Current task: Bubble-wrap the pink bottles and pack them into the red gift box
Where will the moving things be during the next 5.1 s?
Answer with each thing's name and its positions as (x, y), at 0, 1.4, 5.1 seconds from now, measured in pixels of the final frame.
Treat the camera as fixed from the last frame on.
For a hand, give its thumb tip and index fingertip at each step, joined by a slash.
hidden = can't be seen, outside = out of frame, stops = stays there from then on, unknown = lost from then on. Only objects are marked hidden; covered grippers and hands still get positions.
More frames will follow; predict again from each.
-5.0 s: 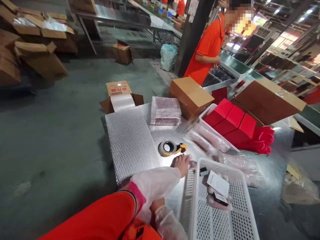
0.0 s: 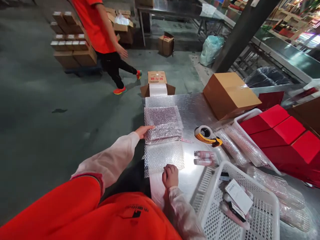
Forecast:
bubble wrap strip: (164, 157) (159, 102) (162, 98)
small pink cutter: (185, 141) hidden (154, 93)
left hand: (157, 125)/(154, 128) (156, 137)/(163, 129) (152, 99)/(154, 102)
right hand: (166, 172)/(163, 169) (174, 133)/(176, 138) unknown

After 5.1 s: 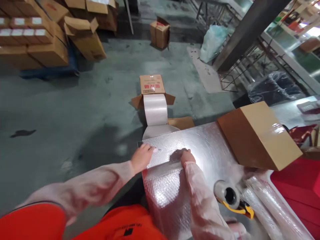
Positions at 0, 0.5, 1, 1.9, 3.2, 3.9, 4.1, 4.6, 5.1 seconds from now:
bubble-wrapped flat box: hidden hidden (173, 194) (193, 202) outside outside outside outside (200, 231)
yellow tape dispenser with tape roll: (231, 198) (231, 198) (231, 198) (231, 198) (231, 198) (226, 204) (231, 207) outside outside
small pink cutter: (154, 149) (145, 158) (159, 138) (159, 149) (158, 157) (155, 164) stops
left hand: (152, 154)/(154, 153) (141, 162)/(143, 165) (162, 140)/(164, 138) (157, 158)/(159, 147) (160, 163)/(156, 148) (231, 231)/(241, 219) outside/(255, 229) outside outside

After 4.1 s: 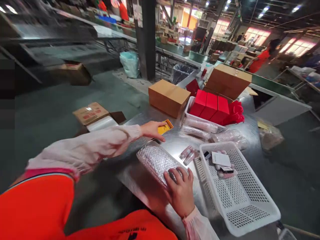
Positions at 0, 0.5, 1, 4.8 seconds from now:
bubble-wrapped flat box: (160, 165) (171, 166) (163, 159) (176, 87)
yellow tape dispenser with tape roll: (162, 129) (164, 159) (133, 199) (166, 128)
left hand: (164, 139)/(167, 124) (166, 170)/(169, 157) (117, 239)/(132, 196) (106, 134)/(109, 138)
right hand: (162, 184)/(164, 173) (165, 180)/(173, 164) (169, 174)/(173, 156) unknown

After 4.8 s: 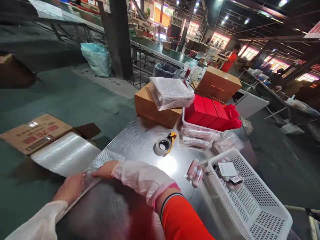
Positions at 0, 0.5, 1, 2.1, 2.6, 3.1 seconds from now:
small pink bottles: (197, 172) (197, 172) (202, 170) outside (188, 225) (170, 220)
bubble wrap strip: (100, 167) (140, 210) (155, 215) (149, 217) (137, 210) (125, 207)

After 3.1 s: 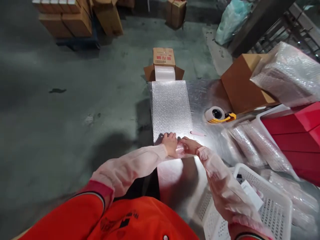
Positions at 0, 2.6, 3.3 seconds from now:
small pink bottles: (179, 148) (168, 148) (169, 148)
bubble wrap strip: (171, 113) (171, 106) (171, 106)
small pink cutter: (198, 133) (129, 138) (172, 117)
left hand: (176, 153)/(176, 141) (134, 134)/(136, 137) (168, 120)/(170, 115)
right hand: (183, 154)/(177, 143) (182, 139)/(185, 139) (175, 136)/(174, 135)

